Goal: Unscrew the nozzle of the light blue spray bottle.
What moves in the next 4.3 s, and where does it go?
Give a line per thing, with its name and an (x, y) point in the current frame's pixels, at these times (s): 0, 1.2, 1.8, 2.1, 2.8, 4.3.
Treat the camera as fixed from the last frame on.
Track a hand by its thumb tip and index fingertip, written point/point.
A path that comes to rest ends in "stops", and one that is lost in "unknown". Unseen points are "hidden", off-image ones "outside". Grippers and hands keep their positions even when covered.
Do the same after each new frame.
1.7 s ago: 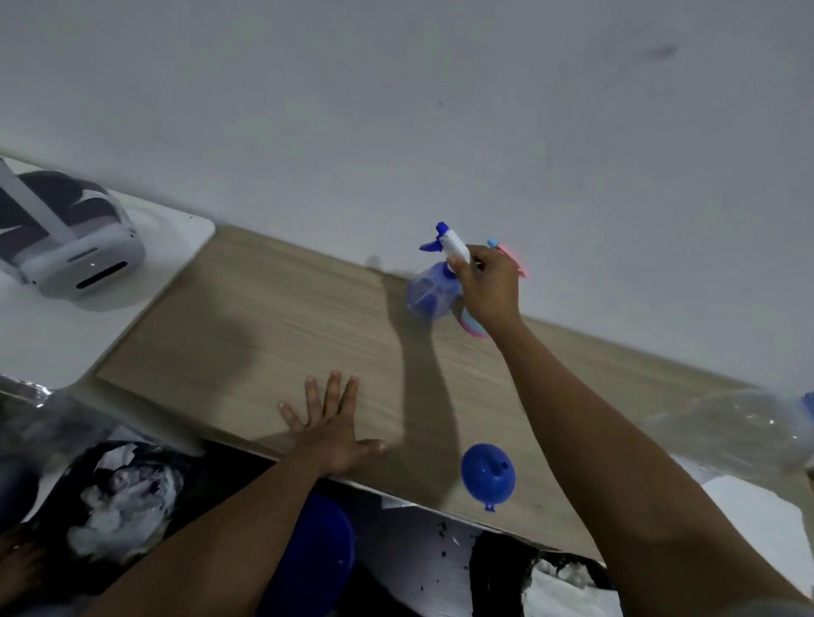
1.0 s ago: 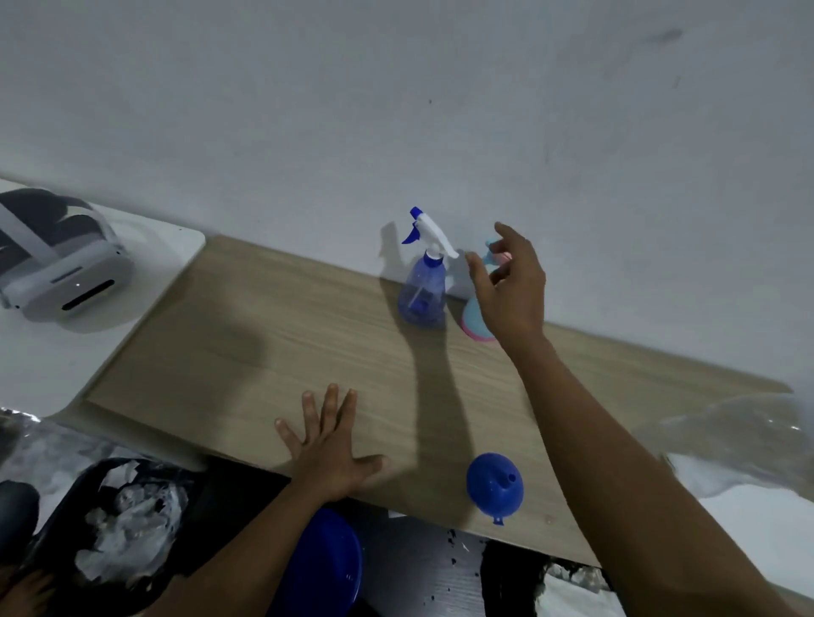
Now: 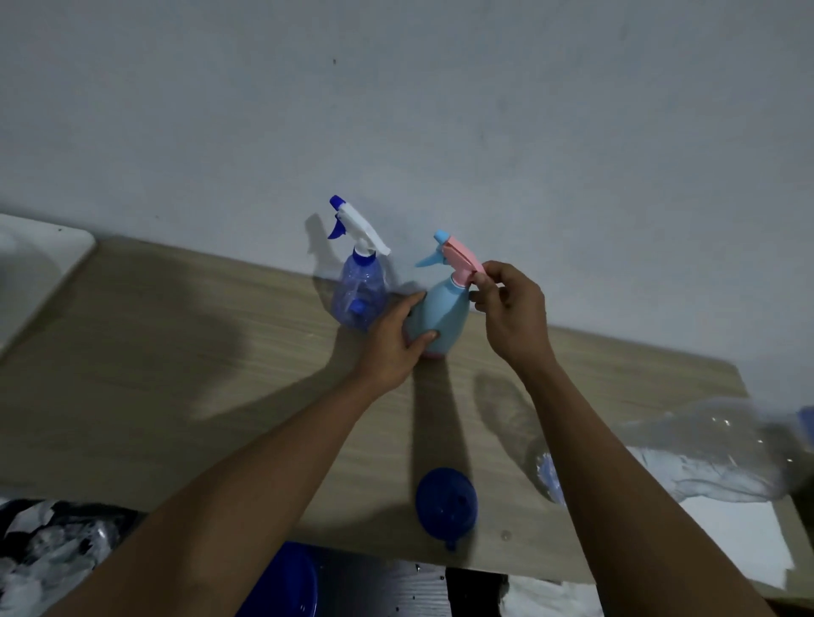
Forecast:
light blue spray bottle with pink base: (439, 317) outside outside outside outside outside
pink and light blue spray nozzle: (457, 257) hidden hidden hidden outside (811, 177)
left hand: (440, 332)/(421, 294) outside/(589, 490) outside/(576, 494) outside/(581, 468) outside/(571, 451) outside/(513, 418)
right hand: (479, 272)/(471, 272) (785, 474)/(804, 468) (808, 471)/outside (804, 443)/outside (784, 413)/outside (733, 335)/(807, 218)

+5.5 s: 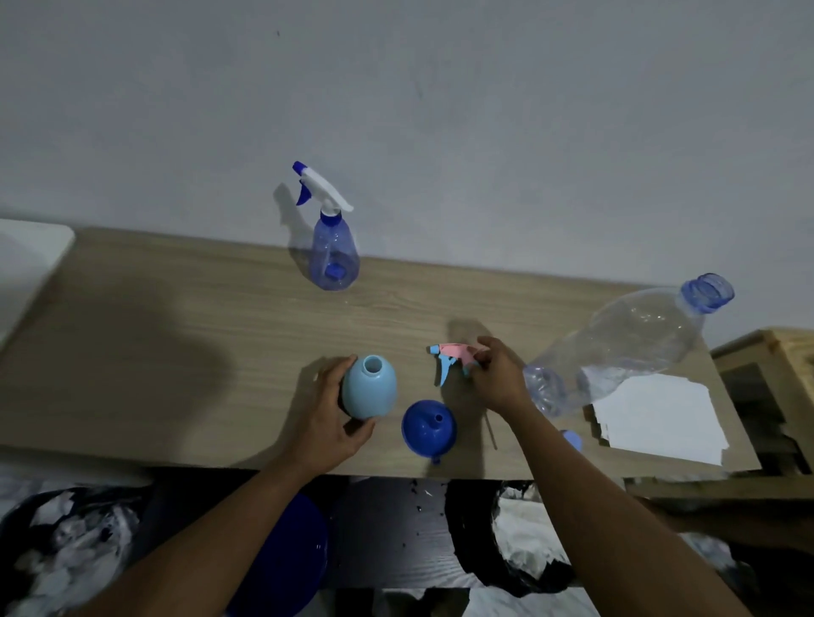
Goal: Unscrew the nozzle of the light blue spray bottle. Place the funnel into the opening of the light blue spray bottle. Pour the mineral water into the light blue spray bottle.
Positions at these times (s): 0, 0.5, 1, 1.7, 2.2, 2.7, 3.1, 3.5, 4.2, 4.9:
light blue spray bottle with pink base: (369, 388) (370, 387) (372, 387) (372, 388) (370, 394) (372, 398) (391, 415) (394, 417) (395, 422) (395, 424)
blue plastic funnel: (429, 427) (428, 426) (457, 388) (416, 343) (390, 344) (376, 348) stops
clear plastic water bottle: (623, 347) (623, 347) (623, 347) (623, 347) (623, 347) (623, 347) (617, 362) (620, 356) (540, 366) (577, 344)
left hand: (373, 425)/(354, 362) (366, 419)/(353, 359) (370, 416)/(356, 354) (360, 413)/(351, 365) (358, 412)/(348, 364) (371, 416)/(337, 362) (403, 393)/(339, 329) (400, 393)/(356, 347) (407, 383)/(355, 338) (410, 386)/(356, 337)
right hand: (471, 361)/(481, 340) (417, 461)/(441, 402) (449, 400)/(465, 369) (394, 360)/(422, 302) (352, 381)/(386, 300) (508, 396)/(520, 385) (578, 371)/(646, 327) (581, 366)/(649, 291) (529, 408)/(506, 304) (527, 379)/(494, 285)

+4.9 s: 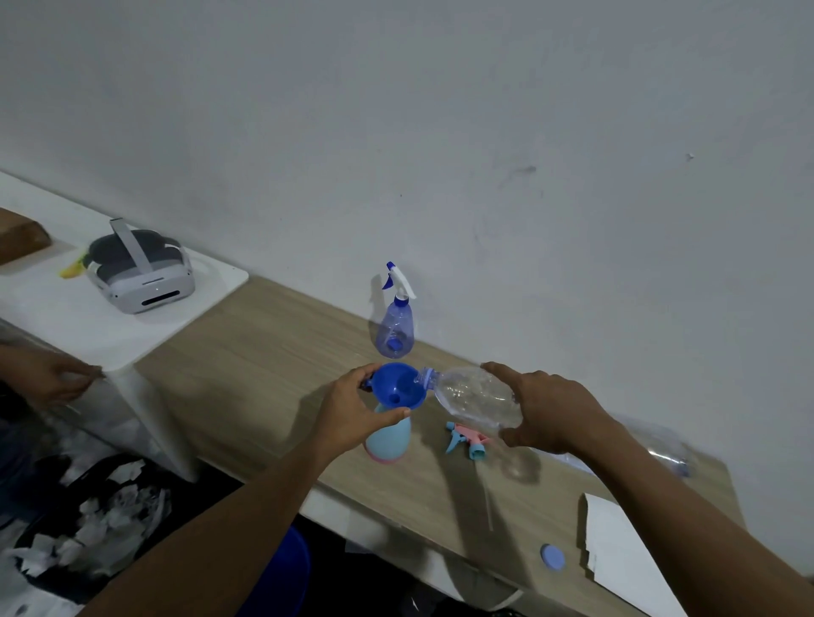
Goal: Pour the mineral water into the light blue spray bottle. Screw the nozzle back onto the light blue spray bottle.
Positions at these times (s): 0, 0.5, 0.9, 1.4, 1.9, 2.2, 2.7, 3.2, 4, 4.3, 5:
light blue spray bottle with pink base: (388, 438) (388, 436) (389, 436) (388, 436) (382, 430) (383, 431) (384, 423) (385, 425) (386, 424) (385, 423) (401, 398)
pink and light blue spray nozzle: (467, 436) (467, 436) (467, 436) (467, 436) (467, 436) (467, 436) (467, 436) (467, 436) (464, 434) (470, 426) (516, 251)
blue plastic funnel: (398, 385) (399, 386) (396, 386) (395, 390) (396, 390) (396, 390) (436, 375) (436, 480) (425, 493) stops
clear plastic water bottle: (534, 416) (536, 417) (524, 423) (572, 438) stops
left hand: (407, 412)/(384, 370) (408, 414)/(384, 370) (405, 413)/(384, 371) (402, 419)/(383, 372) (371, 439)/(359, 385) (372, 441)/(366, 401) (381, 436)/(379, 399) (384, 438)/(384, 399) (382, 445)/(385, 398) (383, 448)/(389, 392) (402, 430)/(402, 363)
right hand: (492, 434)/(483, 358) (495, 432)/(484, 357) (500, 444)/(509, 373) (553, 441)/(600, 408) (515, 457)/(544, 443) (398, 424)/(436, 371) (416, 383)/(463, 345) (411, 499)/(445, 458) (466, 444)/(472, 430) (472, 434)/(480, 423) (496, 286)/(532, 260)

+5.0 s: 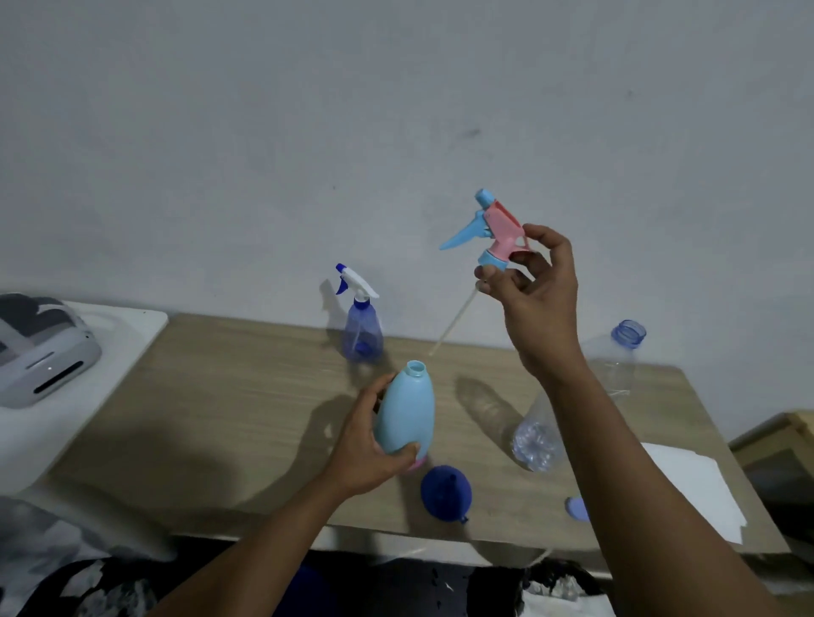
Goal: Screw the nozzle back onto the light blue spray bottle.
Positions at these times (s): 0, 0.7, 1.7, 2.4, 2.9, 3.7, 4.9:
light blue spray bottle with pink base: (406, 413) (459, 398) (473, 386) (477, 377) (474, 369) (457, 357) (525, 551)
pink and light blue spray nozzle: (499, 229) (492, 286) (510, 265) (523, 252) (513, 243) (490, 239) (495, 450)
left hand: (417, 447)/(396, 376) (480, 441)/(451, 344) (493, 453)/(462, 339) (499, 441)/(469, 326) (493, 432)/(464, 320) (487, 424)/(447, 315) (352, 501)/(310, 453)
right hand: (487, 272)/(519, 235) (493, 328)/(514, 286) (520, 294)/(520, 251) (509, 299)/(513, 247) (512, 287)/(505, 238) (486, 285)/(487, 235) (479, 435)/(471, 456)

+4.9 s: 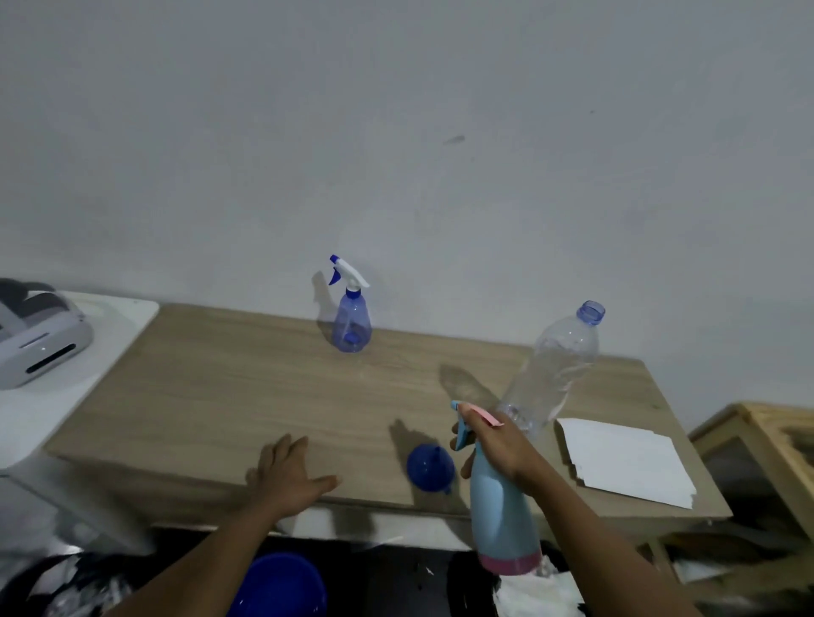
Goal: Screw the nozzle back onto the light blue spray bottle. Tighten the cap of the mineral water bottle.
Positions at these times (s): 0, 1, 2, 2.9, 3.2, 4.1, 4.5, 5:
light blue spray bottle with pink base: (501, 509) (426, 364) (393, 328) stops
pink and light blue spray nozzle: (476, 415) (432, 312) (393, 287) stops
clear plastic water bottle: (551, 370) (551, 370) (551, 370) (572, 374) (578, 375) stops
small blue bottle cap: (548, 481) (548, 481) (548, 481) (631, 346) (619, 304) (611, 307) stops
left hand: (344, 472)/(302, 433) (351, 467)/(300, 414) (351, 469)/(301, 413) (573, 380)/(540, 330) stops
right hand: (462, 402)/(454, 423) (431, 321)/(439, 330) (443, 389)/(447, 375) (622, 351)/(620, 335) (616, 308)/(602, 288) (588, 313)/(586, 305) (588, 311)/(582, 306) (590, 308)/(578, 303)

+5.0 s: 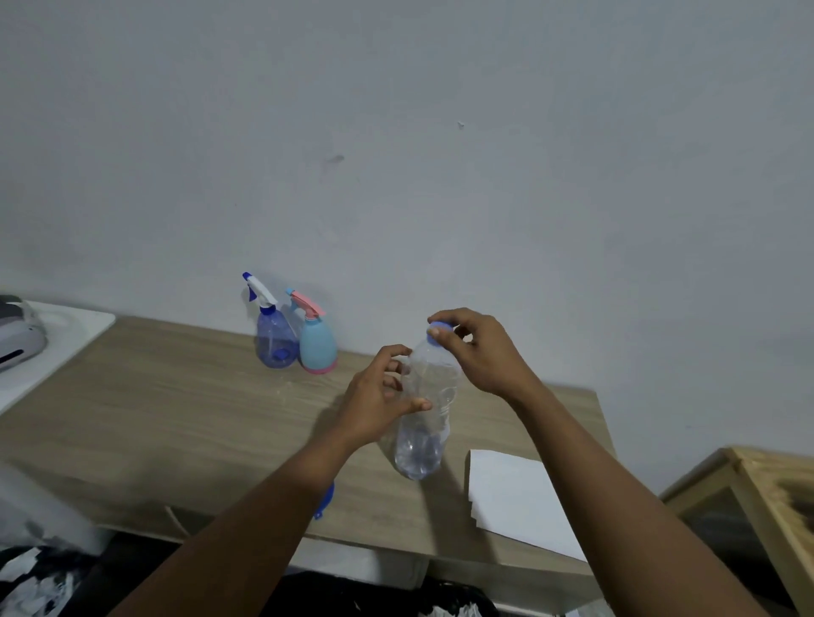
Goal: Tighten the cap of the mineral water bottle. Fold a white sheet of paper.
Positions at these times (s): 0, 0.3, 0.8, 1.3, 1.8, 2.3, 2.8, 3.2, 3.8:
blue plastic funnel: (326, 499) (326, 499) (312, 487) (327, 446) (360, 372) (356, 367) stops
clear plastic water bottle: (427, 401) (428, 402) (428, 396) (429, 364) (403, 307) (392, 309) stops
small blue bottle cap: (440, 331) (443, 329) (441, 332) (446, 302) (410, 251) (398, 250) stops
white sheet of paper: (518, 499) (518, 499) (518, 499) (518, 499) (518, 499) (518, 499) (518, 499) (534, 496) (545, 477)
left hand: (430, 403)/(409, 351) (432, 405)/(411, 349) (330, 494)/(304, 450) (320, 454)/(315, 425) (354, 369)/(349, 351) (353, 371)/(342, 343) (449, 459)/(440, 452) (484, 452)/(474, 468) (499, 455)/(495, 448)
right hand: (431, 328)/(429, 323) (427, 329)/(435, 320) (392, 462)/(431, 424) (384, 416)/(419, 397) (374, 355)/(403, 336) (373, 361)/(420, 339) (578, 488)/(592, 479) (580, 508)/(595, 499) (583, 484)/(586, 464)

